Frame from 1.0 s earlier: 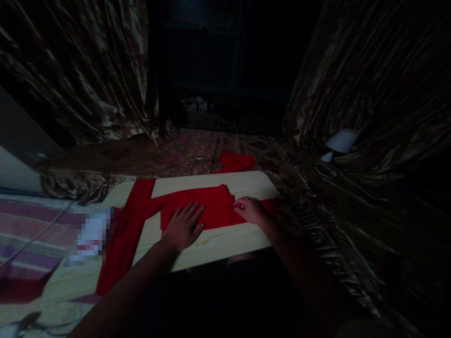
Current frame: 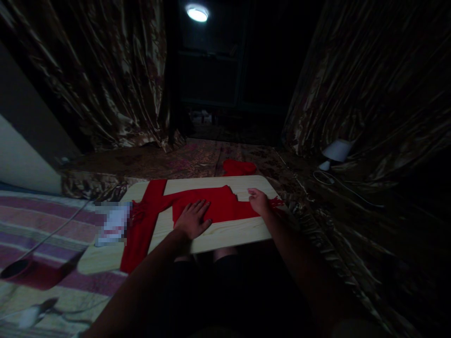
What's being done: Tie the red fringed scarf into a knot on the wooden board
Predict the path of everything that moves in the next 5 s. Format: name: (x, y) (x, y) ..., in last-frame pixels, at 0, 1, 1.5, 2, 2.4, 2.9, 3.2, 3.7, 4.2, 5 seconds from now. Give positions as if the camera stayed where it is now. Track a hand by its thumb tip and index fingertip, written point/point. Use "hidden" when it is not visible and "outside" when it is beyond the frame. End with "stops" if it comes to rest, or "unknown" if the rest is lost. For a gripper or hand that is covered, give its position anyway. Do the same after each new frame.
right hand: (250, 199)/(244, 194) (237, 206)/(239, 207) (243, 201)/(251, 202) (253, 195)/(253, 197) (237, 207)/(238, 207) (238, 207)/(238, 207) (238, 207)/(238, 207) (241, 205)/(242, 205) (283, 201)/(281, 199) (274, 204)/(270, 201)

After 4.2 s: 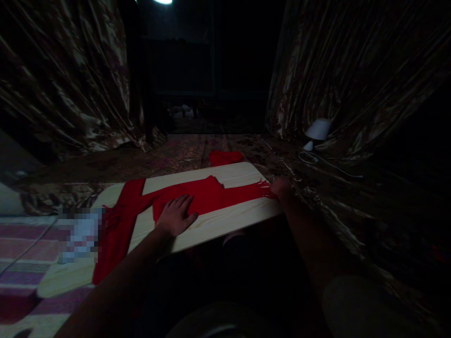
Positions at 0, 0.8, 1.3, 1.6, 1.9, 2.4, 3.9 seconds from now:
red fringed scarf: (202, 195) (202, 195) (201, 195) (201, 195) (202, 194) (198, 194) (188, 199)
left hand: (195, 213)/(192, 196) (196, 213)/(192, 196) (196, 213)/(192, 196) (196, 213)/(192, 196) (195, 212)/(192, 196) (195, 213)/(193, 197) (161, 205)/(147, 202)
right hand: (271, 184)/(268, 182) (262, 188)/(258, 185) unknown

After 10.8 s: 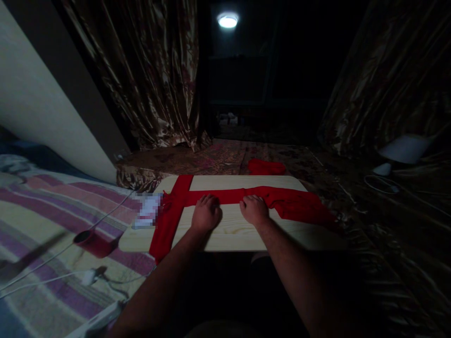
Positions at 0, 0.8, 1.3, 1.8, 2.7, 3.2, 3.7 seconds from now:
red fringed scarf: (236, 196) (239, 196) (240, 195) (238, 195) (236, 194) (241, 188) (245, 181)
left hand: (216, 208)/(216, 199) (230, 205)/(227, 197) (227, 201)/(228, 199) (227, 199)/(225, 192) (226, 196)/(224, 193) unknown
right hand: (242, 202)/(244, 204) (243, 201)/(243, 198) (244, 202)/(243, 200) (243, 202)/(242, 201) (242, 202)/(241, 200) (240, 200)/(238, 198) (231, 193)/(228, 190)

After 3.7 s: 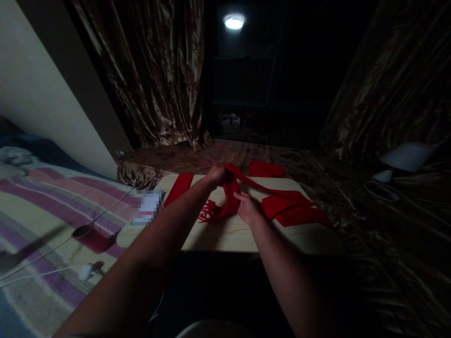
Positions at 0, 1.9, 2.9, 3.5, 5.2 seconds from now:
red fringed scarf: (245, 182) (235, 193) (236, 183) (234, 188) (243, 190)
left hand: (232, 168)/(230, 172) (208, 188)/(206, 179) (219, 196)/(211, 185) (215, 195)/(216, 195) (216, 193)/(216, 187)
right hand: (230, 193)/(228, 190) (244, 206)/(243, 207) (270, 174)/(268, 174) (261, 192)/(258, 189) (288, 190)/(285, 189)

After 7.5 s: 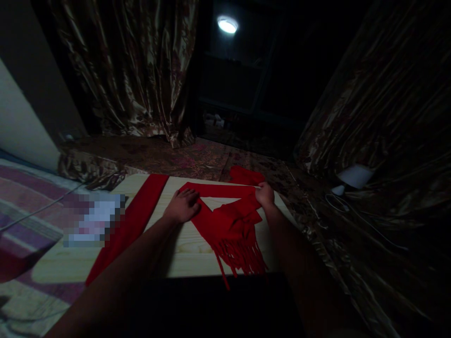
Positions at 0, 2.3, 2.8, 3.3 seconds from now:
red fringed scarf: (225, 197) (232, 193) (237, 193) (243, 196)
left hand: (198, 203)/(199, 193) (217, 216)/(215, 216) (206, 203)/(210, 201) (212, 184)/(213, 184)
right hand: (257, 190)/(256, 187) (260, 219)/(262, 216) (240, 257)/(235, 239) (206, 281)/(207, 260)

